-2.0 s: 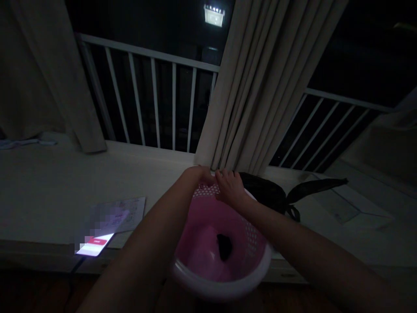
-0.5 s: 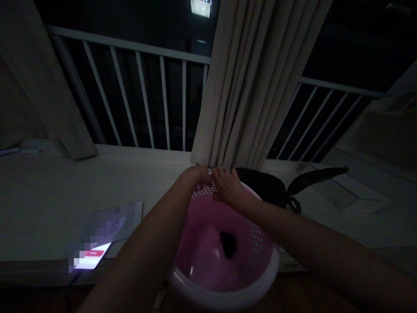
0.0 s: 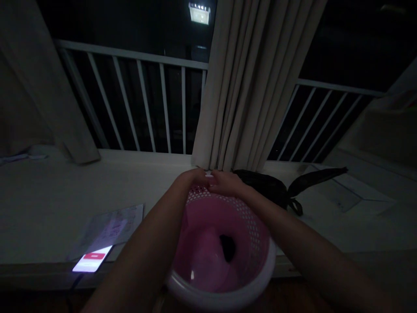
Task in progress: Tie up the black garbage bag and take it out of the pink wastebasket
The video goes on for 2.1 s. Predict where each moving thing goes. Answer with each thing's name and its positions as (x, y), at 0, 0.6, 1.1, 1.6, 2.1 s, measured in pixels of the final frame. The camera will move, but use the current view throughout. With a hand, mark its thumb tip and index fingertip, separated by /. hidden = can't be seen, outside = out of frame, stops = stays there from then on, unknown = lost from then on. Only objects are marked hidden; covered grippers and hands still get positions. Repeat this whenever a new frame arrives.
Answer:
right hand: (208, 189)/(211, 179) (207, 179)/(206, 187) stops

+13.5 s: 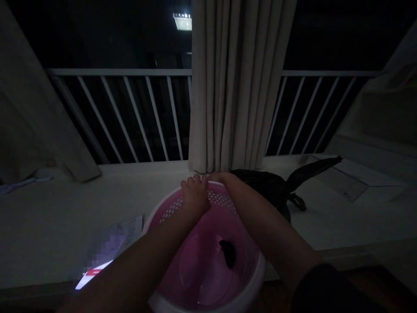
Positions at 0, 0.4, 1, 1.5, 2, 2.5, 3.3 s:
pink wastebasket: (207, 250) (207, 250) (215, 252) (222, 248) (215, 239) stops
left hand: (208, 198)/(204, 180) (205, 196)/(204, 182) (203, 193)/(200, 186) (196, 198)/(192, 189) (193, 195)/(186, 187) stops

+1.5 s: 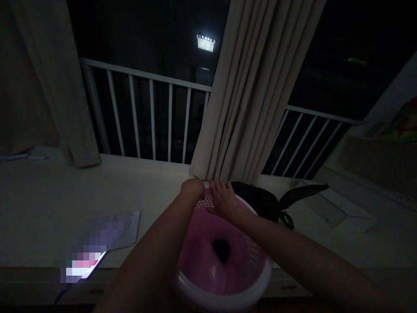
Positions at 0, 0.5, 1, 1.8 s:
pink wastebasket: (222, 249) (215, 241) stops
right hand: (206, 208)/(210, 181) (196, 205)/(205, 179) (199, 202)/(204, 181) (200, 200)/(204, 178)

